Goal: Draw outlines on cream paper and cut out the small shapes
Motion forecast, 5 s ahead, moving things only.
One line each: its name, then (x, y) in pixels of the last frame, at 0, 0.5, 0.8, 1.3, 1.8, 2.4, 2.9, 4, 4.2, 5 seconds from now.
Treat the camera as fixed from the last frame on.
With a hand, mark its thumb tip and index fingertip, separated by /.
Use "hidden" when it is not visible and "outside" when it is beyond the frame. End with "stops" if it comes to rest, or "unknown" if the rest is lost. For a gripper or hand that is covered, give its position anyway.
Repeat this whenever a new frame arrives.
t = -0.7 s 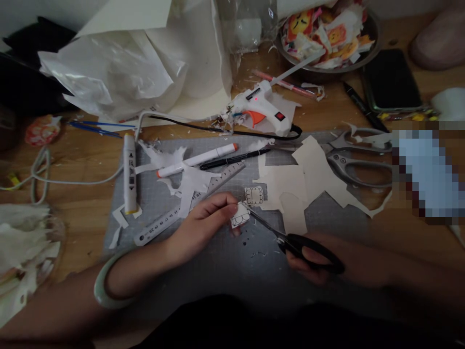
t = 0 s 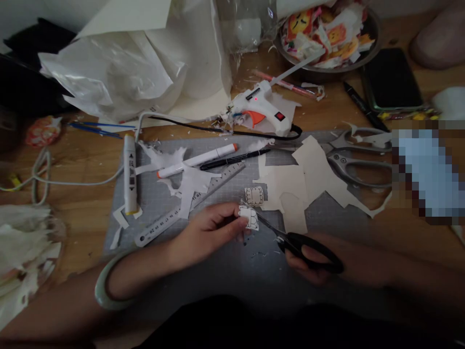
small paper cutout with drawn outline: (248, 218) (247, 219) (247, 219) (249, 222) (248, 220) (244, 219) (242, 217) (251, 218) (251, 218) (242, 211)
left hand: (248, 220)/(244, 238) (248, 217)/(244, 239) (249, 217)/(244, 238) (249, 219)/(244, 240) (247, 217)/(242, 238) (243, 209)/(238, 231) (239, 207)/(235, 226) (248, 218)/(247, 239) (248, 218)/(245, 239) (245, 208)/(237, 219)
right hand: (298, 249)/(316, 267) (292, 257)/(316, 267) (292, 254)/(315, 265) (290, 242)/(308, 267) (291, 239)/(309, 261) (292, 240)/(310, 262) (291, 241)/(309, 263) (287, 241)/(308, 267) (287, 240)/(306, 267) (327, 241)/(305, 273)

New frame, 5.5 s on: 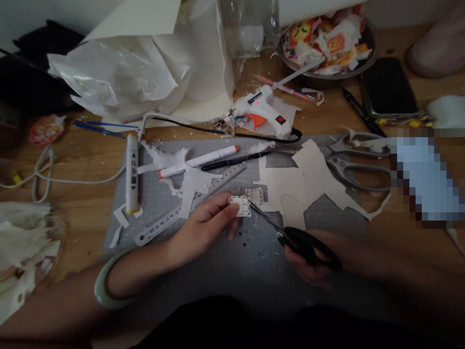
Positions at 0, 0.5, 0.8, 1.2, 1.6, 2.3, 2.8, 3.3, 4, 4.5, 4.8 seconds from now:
black-handled scissors: (293, 238) (292, 247) (291, 245) (291, 245) (291, 247) (291, 247) (291, 246) (291, 244) (294, 237) stops
small paper cutout with drawn outline: (241, 207) (246, 214) stops
left hand: (240, 204)/(235, 224) (246, 215)/(242, 231) (246, 217)/(244, 234) (245, 216)/(245, 233) (246, 217)/(244, 233) (247, 214)/(244, 232) (248, 212)/(243, 230) (246, 208)/(239, 224) stops
right hand: (307, 252)/(306, 268) (297, 261)/(298, 273) (297, 258)/(300, 272) (292, 257)/(299, 272) (291, 260)/(300, 273) (288, 258)/(298, 273) (289, 254)/(298, 272) (296, 252)/(306, 268) (304, 241)/(309, 264) (298, 246)/(307, 263) (305, 242)/(310, 265)

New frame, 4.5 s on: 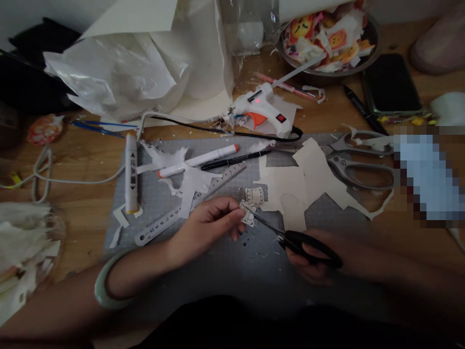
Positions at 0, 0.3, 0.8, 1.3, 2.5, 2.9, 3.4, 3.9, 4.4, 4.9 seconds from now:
small paper cutout with drawn outline: (248, 214) (247, 214) (248, 214) (248, 213) (250, 211) (253, 216) (255, 218) (256, 219) (253, 218) (252, 218)
left hand: (247, 213)/(240, 227) (246, 211)/(240, 226) (248, 213)/(241, 227) (248, 212)/(242, 227) (247, 210)/(245, 226) (252, 226)/(242, 235) (247, 218)/(245, 241) (248, 220)/(246, 242) (247, 217)/(246, 240) (244, 214)/(245, 236)
right hand: (299, 247)/(308, 264) (306, 243)/(311, 265) (303, 242)/(309, 264) (298, 242)/(310, 263) (299, 237)/(308, 261) (298, 238)/(308, 262) (299, 241)/(308, 265) (296, 241)/(308, 265) (294, 244)/(309, 263) (294, 240)/(309, 262)

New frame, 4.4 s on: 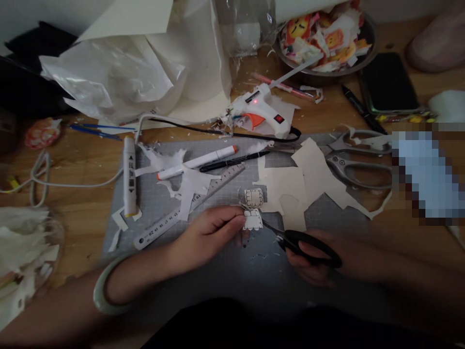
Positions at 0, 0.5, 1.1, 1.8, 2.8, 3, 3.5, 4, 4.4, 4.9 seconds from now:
black-handled scissors: (292, 239) (293, 239) (292, 239) (292, 240) (292, 241) (292, 240) (301, 222) (296, 239) stops
small paper cutout with drawn outline: (253, 219) (251, 220) (246, 220) (242, 220) (243, 219) (242, 218) (244, 214) (246, 211) (250, 220) (243, 210)
left hand: (246, 218)/(245, 242) (244, 216)/(244, 238) (238, 208)/(238, 233) (237, 202)/(234, 226) (241, 212)/(232, 224) (240, 209)/(231, 223) (241, 209)/(232, 214) (244, 211)/(236, 215) (251, 224)/(242, 232) (248, 213)/(243, 232)
right hand: (294, 245)/(309, 265) (293, 241)/(310, 264) (294, 243)/(310, 264) (292, 242)/(310, 264) (291, 241)/(310, 263) (294, 243)/(310, 263) (317, 219)/(314, 261) (311, 244)/(309, 267) (310, 245)/(308, 267) (307, 248)/(308, 268)

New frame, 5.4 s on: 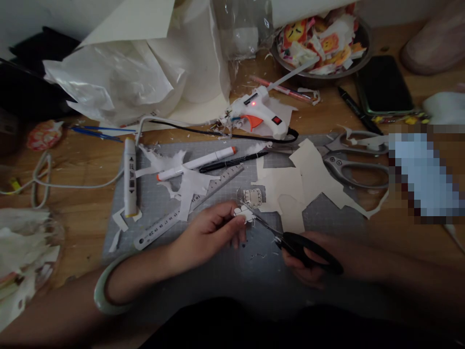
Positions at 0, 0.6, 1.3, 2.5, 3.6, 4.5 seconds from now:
right hand: (302, 249)/(301, 268) (299, 247)/(301, 268) (294, 249)/(302, 267) (299, 249)/(308, 264) (299, 240)/(303, 265) (293, 245)/(302, 266)

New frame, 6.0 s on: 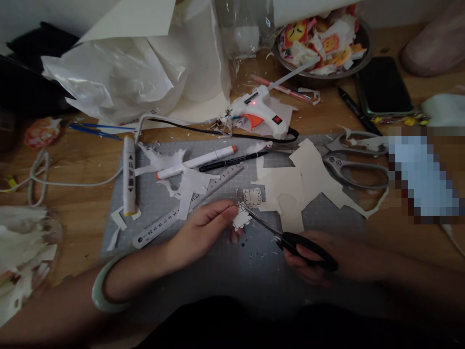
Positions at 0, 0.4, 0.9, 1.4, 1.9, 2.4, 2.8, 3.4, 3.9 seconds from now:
black-handled scissors: (290, 241) (289, 243) (289, 242) (290, 238) (289, 239) (288, 240) (293, 231) (290, 243) (290, 244)
small paper cutout with drawn outline: (242, 217) (238, 217) (237, 216) (248, 216) (247, 216) (247, 217) (244, 218) (249, 227) (251, 228)
left hand: (242, 209)/(241, 232) (240, 206)/(238, 228) (238, 204)/(237, 226) (246, 221)/(243, 240) (245, 217)/(244, 237) (244, 216)/(244, 236) (245, 215)/(243, 237) (248, 223)/(241, 245) (247, 225)/(241, 247)
right hand: (290, 251)/(307, 266) (290, 249)/(307, 268) (289, 247)/(307, 266) (292, 242)/(305, 266) (290, 241)/(307, 265) (286, 242)/(303, 263) (307, 232)/(308, 260) (292, 242)/(305, 265) (287, 248)/(300, 268)

